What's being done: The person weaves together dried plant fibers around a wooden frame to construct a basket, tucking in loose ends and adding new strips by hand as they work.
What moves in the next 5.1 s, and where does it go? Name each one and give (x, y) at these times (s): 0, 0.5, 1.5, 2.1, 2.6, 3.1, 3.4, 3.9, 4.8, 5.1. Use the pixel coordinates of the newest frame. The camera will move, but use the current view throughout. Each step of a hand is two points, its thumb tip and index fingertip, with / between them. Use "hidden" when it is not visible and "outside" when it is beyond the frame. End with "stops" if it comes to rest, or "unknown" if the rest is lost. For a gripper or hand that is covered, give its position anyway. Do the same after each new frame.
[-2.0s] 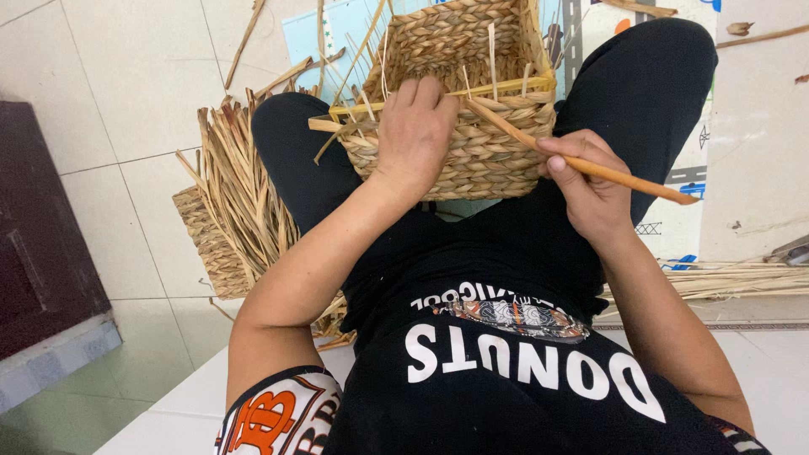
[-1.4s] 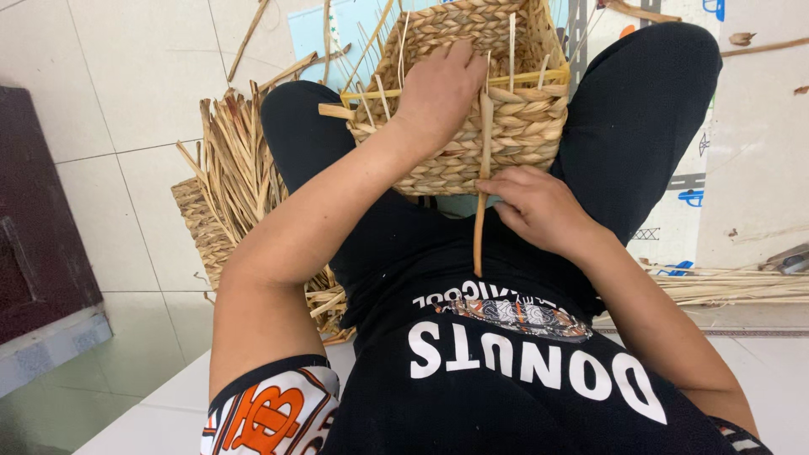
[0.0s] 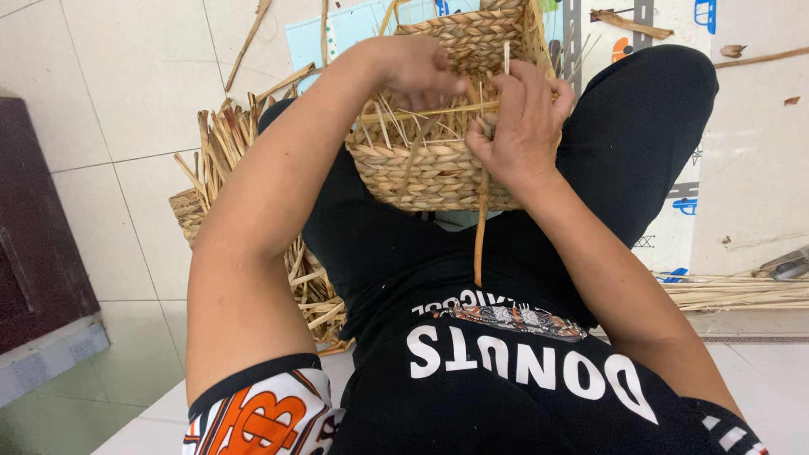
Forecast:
orange-tipped dried fiber strip: (482, 205) (482, 204) (480, 206) (480, 206) (480, 206) (480, 206) (480, 206) (479, 211) (485, 202) (506, 205)
thin brown dried fiber strip: (415, 149) (460, 84) (554, 57) (537, 73) hidden hidden hidden (481, 133) (596, 162) (594, 163)
left hand: (462, 103)/(438, 107) (438, 42)/(440, 35) (523, 95)/(514, 91) (540, 59)/(526, 89) (491, 109)/(486, 99) (483, 114)/(483, 101) (464, 122)/(473, 114) (480, 181)/(481, 178) (499, 107)/(504, 103) (497, 126)/(495, 117)
right hand: (482, 124)/(500, 82) (476, 125)/(500, 78) (536, 113)/(545, 94) (523, 112)/(533, 97) (528, 107)/(535, 93) (528, 109)/(537, 89) (532, 112)/(536, 90) (515, 145)/(513, 132) (524, 120)/(538, 121) (524, 131)/(534, 130)

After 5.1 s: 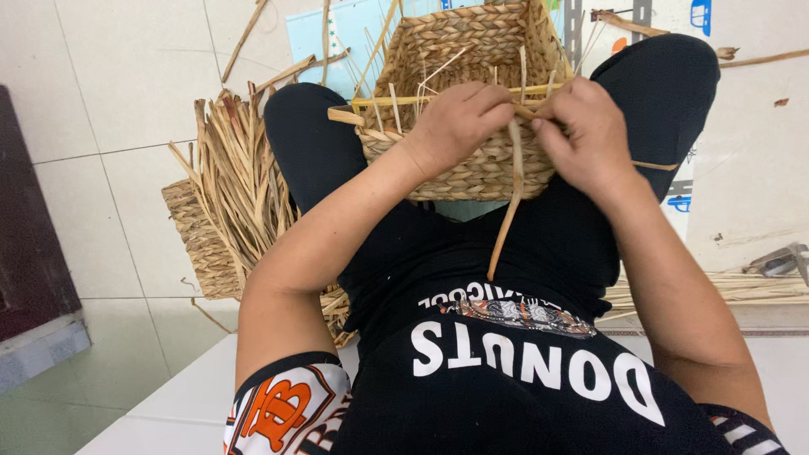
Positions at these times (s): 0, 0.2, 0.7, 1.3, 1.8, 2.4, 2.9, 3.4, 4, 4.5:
woven rectangular basket: (463, 101) (464, 99) (463, 102) (464, 94) (463, 100) (467, 104) (465, 103) (461, 104) (513, 106) (513, 106)
orange-tipped dried fiber strip: (516, 196) (509, 169) (576, 59) (560, 116) (617, 137) (620, 133) (609, 152) (591, 157) stops
thin brown dried fiber strip: (607, 154) (602, 164) (537, 110) (567, 95) (557, 110) (669, 62) (586, 106) (576, 100) (647, 75) (610, 109)
left hand: (510, 117)/(509, 108) (511, 95)/(508, 89) (511, 100)/(509, 94) (527, 94)/(517, 94) (532, 110)/(531, 108) (547, 97)/(550, 92) (546, 94)/(548, 94) (551, 100)/(547, 89) (319, 72)/(316, 66) (268, 192)/(267, 191)
right hand: (536, 123)/(546, 123) (521, 141)/(527, 138) (520, 126)/(526, 115) (572, 124)/(586, 127) (541, 154)/(552, 150) (581, 126)/(579, 120) (558, 115)/(564, 107) (592, 108)/(598, 105) (637, 116)/(644, 112) (625, 127)/(624, 116)

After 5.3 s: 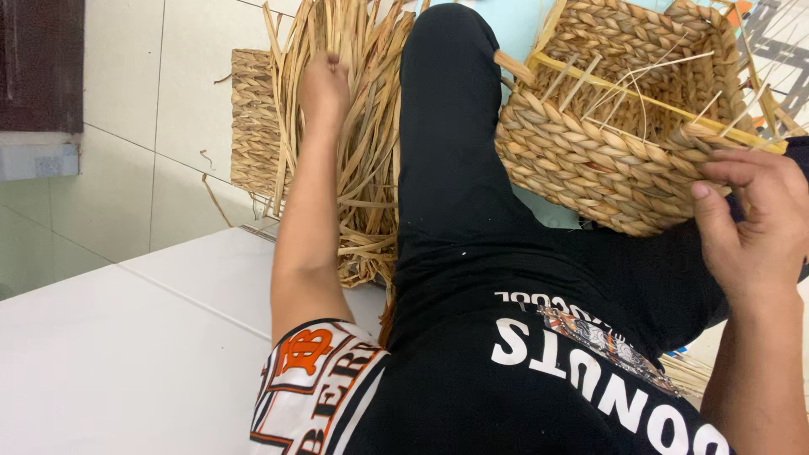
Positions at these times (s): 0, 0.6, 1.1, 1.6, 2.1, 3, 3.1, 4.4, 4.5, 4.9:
woven rectangular basket: (632, 116) (667, 106) (667, 106) (646, 87) (661, 84) (649, 89) (649, 90) (664, 88) stops
orange-tipped dried fiber strip: (731, 196) (757, 190) (757, 190) (742, 183) (766, 198) (744, 164) (746, 151) (739, 161) (742, 160) (737, 147)
thin brown dried fiber strip: (791, 160) (801, 164) (801, 164) (772, 131) (749, 116) outside (806, 136) (800, 203) stops
long tan dried fiber strip: (331, 57) (795, 191) outside outside outside outside outside outside outside outside
left hand: (345, 63)/(339, 65) (620, 89)/(620, 85) (727, 159)/(733, 152) (729, 114)/(743, 92) (723, 136)/(727, 131) (746, 105)/(772, 91) (753, 102)/(771, 93) (728, 123)/(753, 104) (725, 124)/(747, 107) (759, 103)/(782, 95)
right hand: (704, 192)/(715, 188) (749, 226)/(746, 220) (784, 238)/outside (780, 161)/(785, 162) (746, 123)/(761, 115) (749, 166)/(778, 162) (754, 162)/(774, 171) (759, 144)/(774, 125) (750, 146)/(767, 127) (761, 131)/(767, 130)

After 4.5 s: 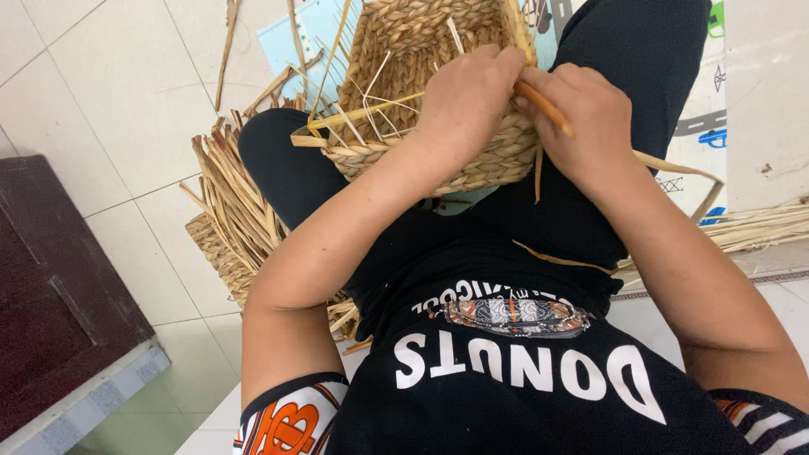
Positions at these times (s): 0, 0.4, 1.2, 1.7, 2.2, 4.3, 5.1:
woven rectangular basket: (430, 99) (430, 102) (429, 101) (429, 96) (428, 99) (524, 95) (506, 109)
orange-tipped dried fiber strip: (544, 106) (530, 99) (526, 101) (518, 88) (583, 45) hidden hidden
thin brown dried fiber strip: (538, 167) (538, 167) (538, 167) (538, 167) (538, 167) (480, 303) (380, 182)
long tan dried fiber strip: (689, 171) (700, 167) (610, 131) (610, 131) (610, 131) (588, 359) (550, 184)
left hand: (505, 90)/(505, 70) (509, 62)/(516, 49) (505, 77)/(526, 27) (506, 77)/(520, 35) (516, 76)/(535, 51) (397, 259)/(404, 246) (348, 146)/(348, 139)
right hand: (533, 97)/(526, 79) (534, 79)/(535, 77) (541, 71)/(546, 68) (559, 60)/(559, 57) (631, 41)/(632, 41) outside (653, 14)/outside

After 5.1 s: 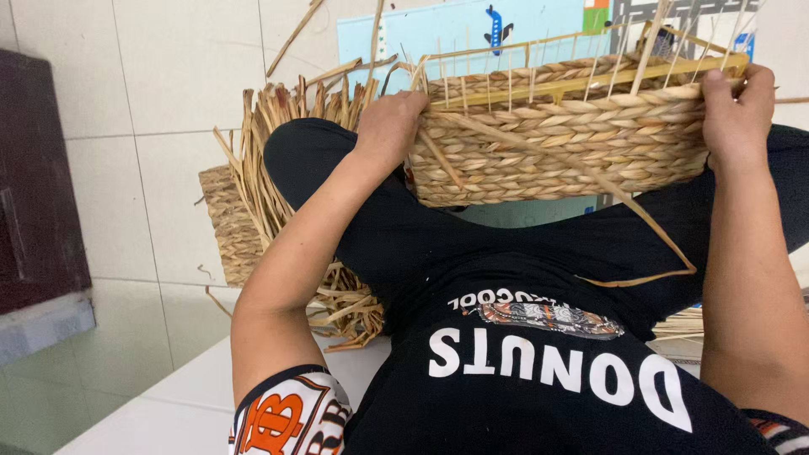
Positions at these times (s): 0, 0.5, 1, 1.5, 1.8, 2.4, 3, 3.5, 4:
woven rectangular basket: (571, 126) (560, 133) (555, 127) (543, 123) (546, 116) (539, 109) (535, 117) stops
thin brown dried fiber strip: (440, 158) (440, 167) (443, 158) (448, 168) (453, 163) (460, 162) (460, 162) (465, 108) (465, 166)
long tan dried fiber strip: (619, 192) (612, 179) (578, 155) (518, 79) (560, 112) (577, 85) (572, 122) (557, 117) (480, 125)
left hand: (417, 116)/(420, 110) (422, 124)/(421, 116) (425, 121)/(422, 116) (425, 133)/(427, 120) (432, 122)/(431, 114) (439, 118)/(438, 115) (437, 115)/(430, 99) (453, 114)/(453, 112) (456, 113)/(457, 108)
right hand: (717, 82)/(733, 73) (717, 77)/(721, 64) (467, 189)/(468, 181) (445, 119)/(434, 106) (448, 155)/(445, 154) (465, 111)/(459, 101) (469, 120)/(479, 125) (465, 114)/(470, 105) (460, 133)/(464, 138)

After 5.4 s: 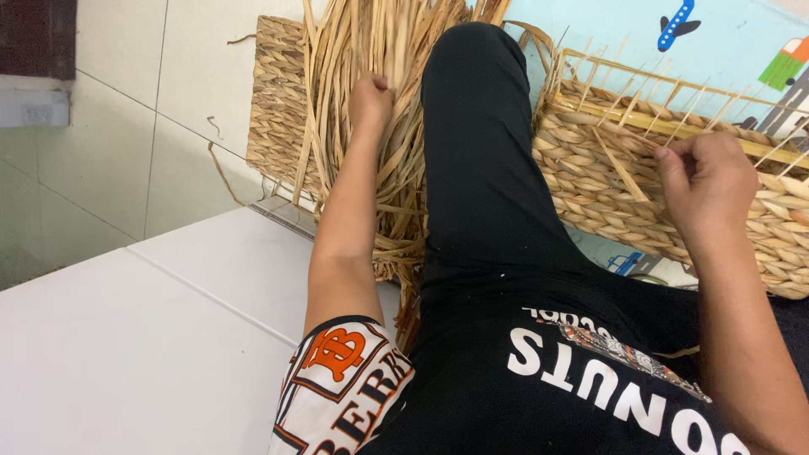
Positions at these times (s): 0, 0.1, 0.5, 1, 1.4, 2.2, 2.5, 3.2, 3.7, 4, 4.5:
woven rectangular basket: (670, 177) (670, 175) (670, 175) (675, 178) (680, 181) (742, 188) stops
long tan dried fiber strip: (657, 152) (657, 149) (657, 152) (661, 159) (665, 161) outside outside outside outside outside hidden
wide pale dried fiber strip: hidden hidden hidden hidden (364, 71) (437, 28) (619, 131) (778, 144) outside outside (793, 168)
left hand: (394, 88)/(384, 82) (394, 90)/(390, 85) (380, 90)/(375, 89) (385, 85)/(384, 85) (374, 90)/(373, 88) outside/(440, 2) (634, 124)/(643, 126) (627, 119)/(631, 111) (623, 110)/(622, 122) (603, 118)/(601, 112) (598, 130)/(603, 129)
right hand: (669, 162)/(681, 169) (664, 164)/(675, 170) (651, 164)/(660, 172) (643, 167)/(656, 176) (644, 171)/(657, 178) (766, 117)/(765, 127) (594, 192)/(594, 176) (779, 182)/outside (665, 145)/(674, 155) (650, 137)/(665, 130) (610, 131)/(621, 126)

